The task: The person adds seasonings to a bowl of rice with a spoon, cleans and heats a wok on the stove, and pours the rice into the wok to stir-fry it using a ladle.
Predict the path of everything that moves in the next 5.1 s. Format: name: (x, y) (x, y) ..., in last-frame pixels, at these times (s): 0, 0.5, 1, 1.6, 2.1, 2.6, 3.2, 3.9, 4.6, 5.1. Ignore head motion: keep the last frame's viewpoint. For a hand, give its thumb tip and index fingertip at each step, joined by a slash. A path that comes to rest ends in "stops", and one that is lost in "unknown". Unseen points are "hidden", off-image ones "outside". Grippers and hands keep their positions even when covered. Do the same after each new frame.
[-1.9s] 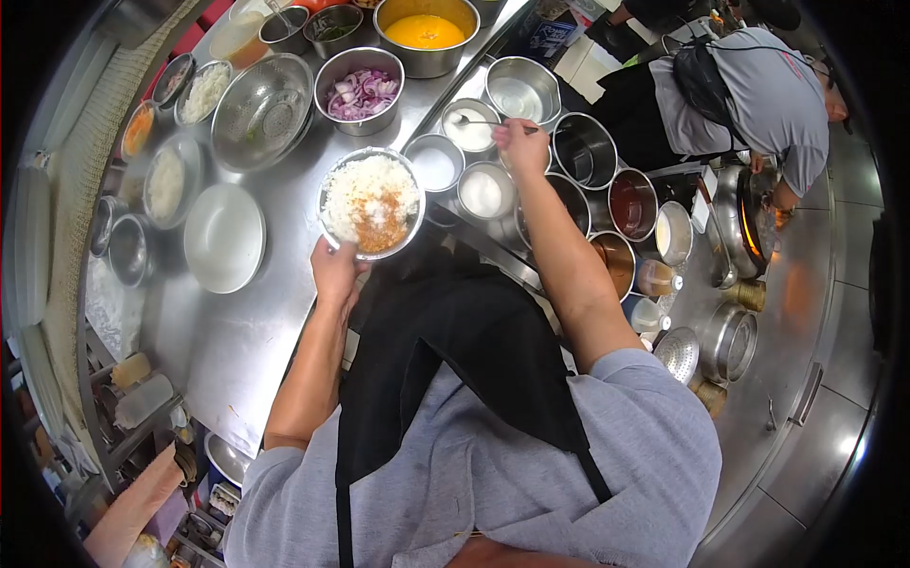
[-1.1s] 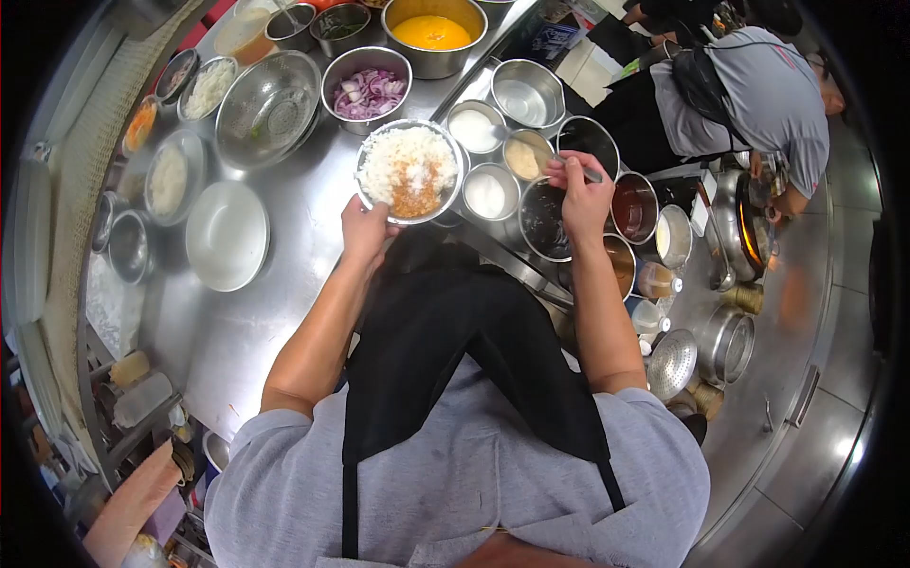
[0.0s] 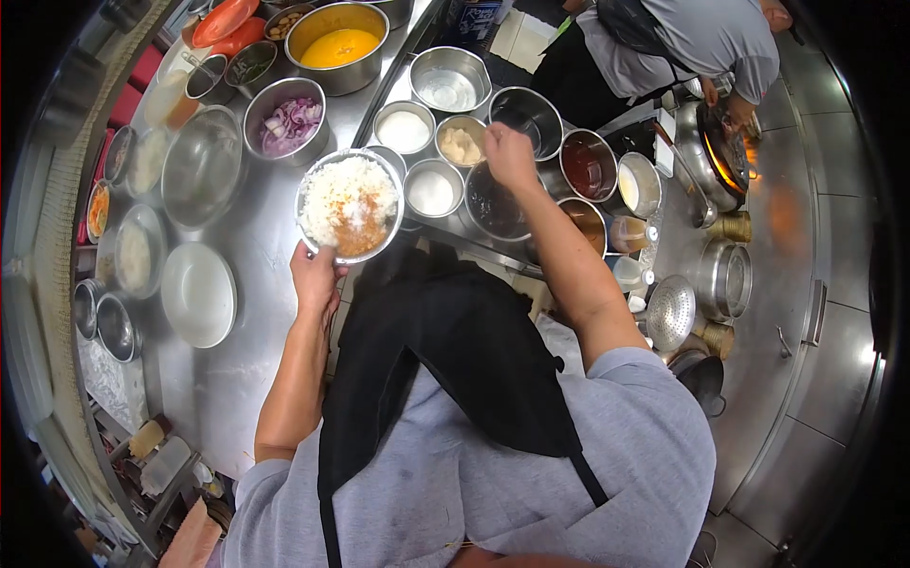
long metal spoon: (479, 138) (467, 136) (465, 139) (466, 140) (465, 142) (465, 138) (470, 135) (492, 144) (488, 142) (465, 161)
right hand: (485, 136)/(487, 137) (472, 131)/(473, 133) (470, 130)/(470, 134) (472, 129)/(474, 132) (472, 129)/(473, 130) (471, 130)/(472, 130) (479, 124)/(482, 125) (507, 136)/(501, 140) (504, 136)/(498, 138) (488, 150)/(475, 153)

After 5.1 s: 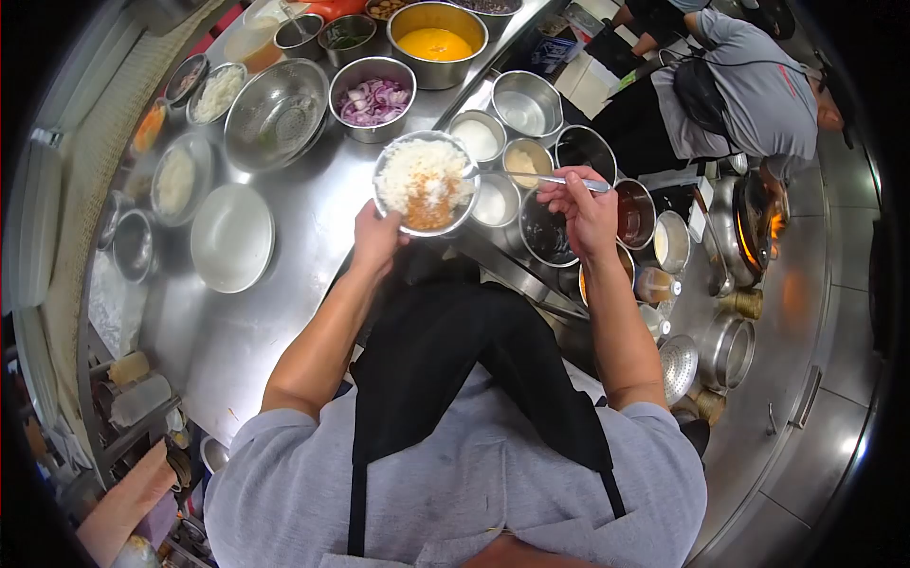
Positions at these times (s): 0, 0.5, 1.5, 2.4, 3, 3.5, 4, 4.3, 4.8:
metal bowl of rice with orange-brown sauce: (425, 183) (408, 185) (309, 219) (288, 199) hidden hidden hidden hidden hidden
long metal spoon: (547, 177) (606, 156) (457, 164) (461, 180) hidden hidden hidden hidden hidden
black wok: (692, 435) (692, 435) (692, 435) (692, 435) (692, 435) (692, 435) (680, 478) (686, 476) (692, 471)
bamboo wok brush with yellow handle: hidden hidden hidden hidden (672, 566) (614, 542) (641, 540) (691, 535) (693, 486)
left hand: (399, 213)/(399, 203) (384, 219)/(385, 208) (305, 258)/(301, 248) (356, 306)/(371, 302) (620, 536)/(644, 535) (645, 510)/(654, 509) (647, 474)/(646, 470) (653, 473)/(653, 469) (659, 467)/(659, 464)
right hand: (571, 174)/(558, 173) (626, 167)/(613, 159) (483, 152)/(478, 156) (480, 178)/(477, 180) (561, 357)/(569, 342) (570, 502)/(569, 506) (598, 532)/(594, 528) (678, 522)/(676, 531) (661, 483)/(660, 478)

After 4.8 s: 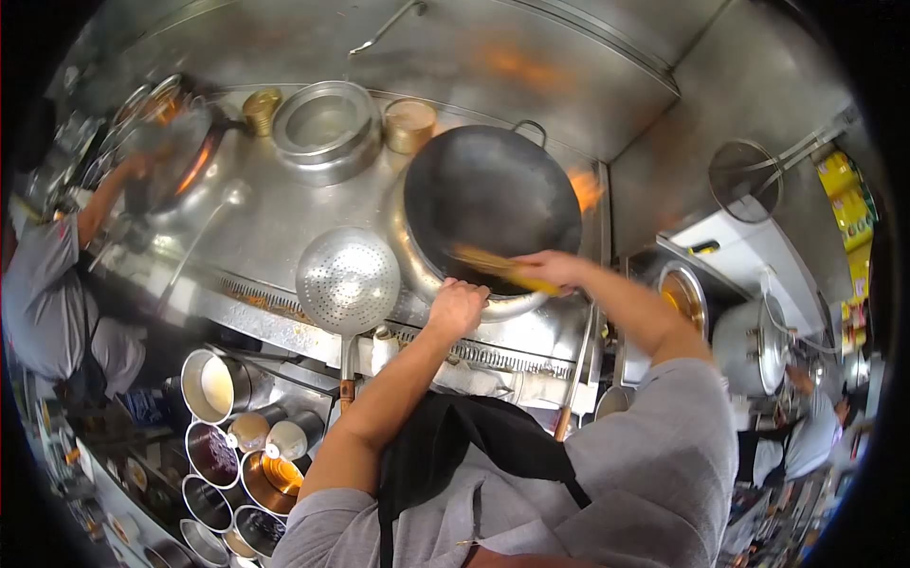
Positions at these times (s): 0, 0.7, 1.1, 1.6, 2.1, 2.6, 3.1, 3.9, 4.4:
black wok: (492, 207) (495, 209) (494, 205) (495, 208) (497, 211) (495, 234) (483, 229) (478, 223) (484, 228)
bamboo wok brush with yellow handle: (505, 270) (571, 204) (445, 213) (493, 204) (667, 248) (549, 362) stops
metal ladle with wooden handle: (582, 355) (582, 355) (582, 355) (582, 355) (582, 355) (576, 360) (612, 369) (691, 367) (689, 397)
left hand: (484, 303)/(479, 302) (486, 302)/(481, 302) (482, 298)/(477, 297) (481, 299)/(474, 298) (484, 303)/(478, 301) (533, 343)/(522, 333) (523, 312)/(499, 296) (470, 312)/(458, 307) (493, 314)/(481, 311)
right hand: (518, 270)/(513, 258) (578, 223)/(590, 224) (459, 231)/(461, 221) (493, 219)/(500, 218) (651, 269)/(672, 261) (573, 411)/(582, 404) (596, 452)/(602, 440) (670, 421)/(689, 403) (661, 461)/(687, 437)

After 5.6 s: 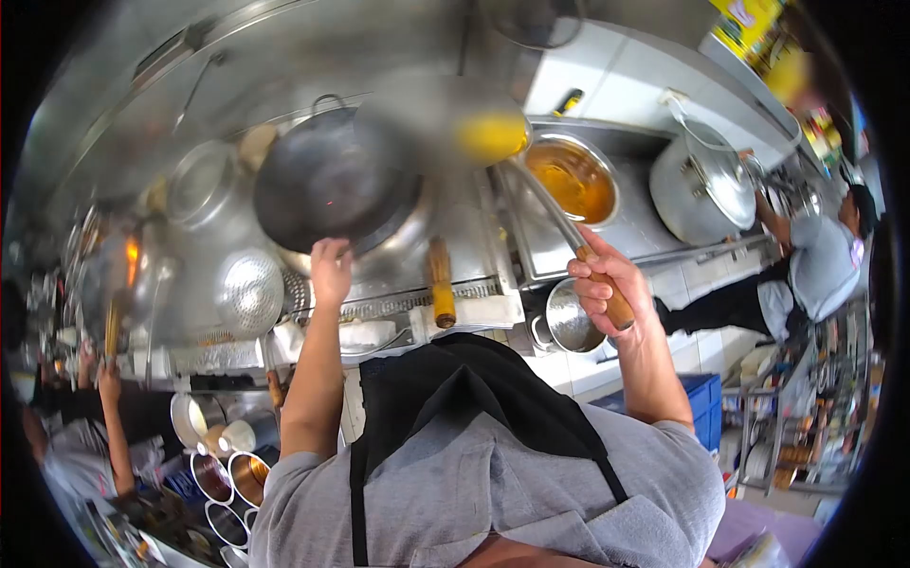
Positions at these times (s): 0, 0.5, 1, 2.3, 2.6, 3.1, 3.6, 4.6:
metal ladle with wooden handle: (555, 213) (365, 246) (329, 213) (484, 279) stops
left hand: (347, 255)/(345, 245) (276, 336)/(272, 328) (285, 360)/(271, 351) (331, 432)/(327, 424) (363, 467)/(357, 462) (379, 534)/(375, 531) (355, 518)/(353, 514) (354, 481)/(348, 473)
right hand: (594, 262)/(579, 225) (388, 266)/(384, 249) (336, 236)/(343, 217) (497, 339)/(493, 320) (449, 348)/(453, 343) (450, 341)/(450, 336) stops

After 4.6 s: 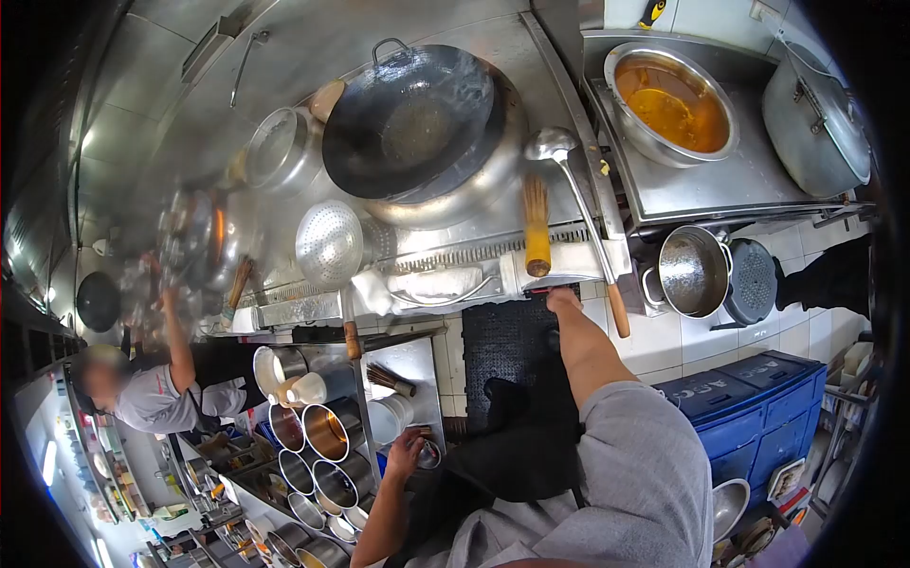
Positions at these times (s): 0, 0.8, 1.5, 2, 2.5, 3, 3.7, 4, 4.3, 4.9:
left hand: (424, 442)/(421, 432) (429, 447)/(427, 439) (426, 423)/(428, 418) (420, 385)/(417, 379) (425, 200)/(412, 185) (403, 168)/(402, 161) (448, 307)/(443, 295) (459, 502)/(456, 498) (486, 557)/(480, 554) outside
right hand: (552, 290)/(556, 286) (556, 291)/(561, 286) (557, 302)/(558, 295) (563, 329)/(562, 332) (562, 340)/(560, 343) (575, 363)/(574, 370) (582, 363)/(583, 366) (534, 384)/(532, 381) (465, 429)/(462, 425) (471, 413)/(475, 409)

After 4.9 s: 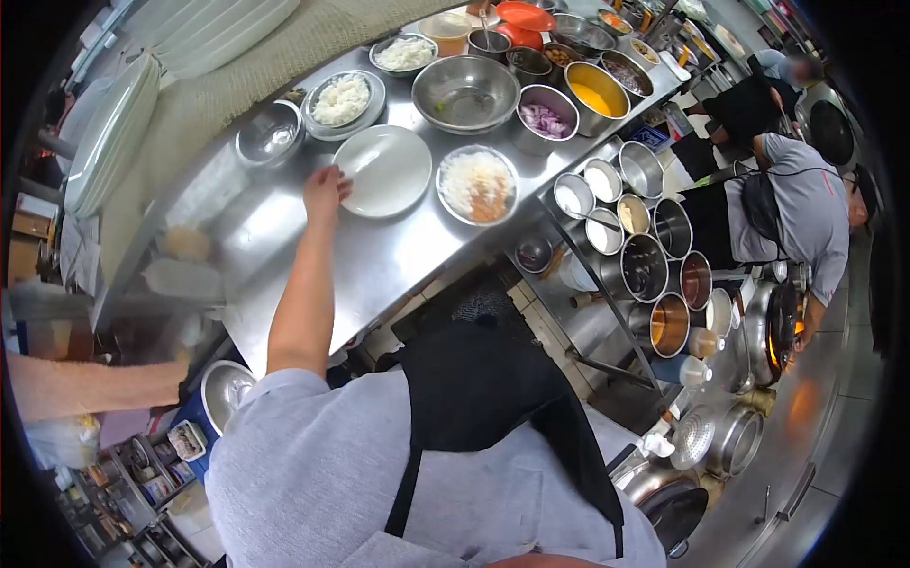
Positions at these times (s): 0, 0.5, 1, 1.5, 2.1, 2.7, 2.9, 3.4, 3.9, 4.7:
long metal spoon: (593, 219) (593, 219) (602, 217) (600, 188) (603, 198) (609, 205) (628, 205) (624, 210) (638, 197) (601, 200)
metal bowl of plain white rice: (341, 102) (338, 102) (433, 103) (522, 139) (527, 157) (533, 158) (537, 157) (546, 158) (549, 161) (556, 179)
left hand: (333, 167)/(337, 168) (325, 124)/(320, 117) (385, 149)/(379, 142) (458, 182)/(455, 171) (464, 199)/(460, 187) (471, 198)/(465, 186) (477, 195)/(472, 183) (487, 193)/(484, 183) (492, 192)/(489, 181) (497, 211)/(493, 197)
right hand: (550, 396)/(547, 397) (597, 296)/(596, 287) (616, 228)/(616, 218) (608, 185)/(606, 182) (619, 193)/(616, 195) (631, 202)/(627, 204) (648, 202)/(645, 202) (645, 206)/(642, 208) (659, 197)/(656, 196) (618, 196)/(615, 198)

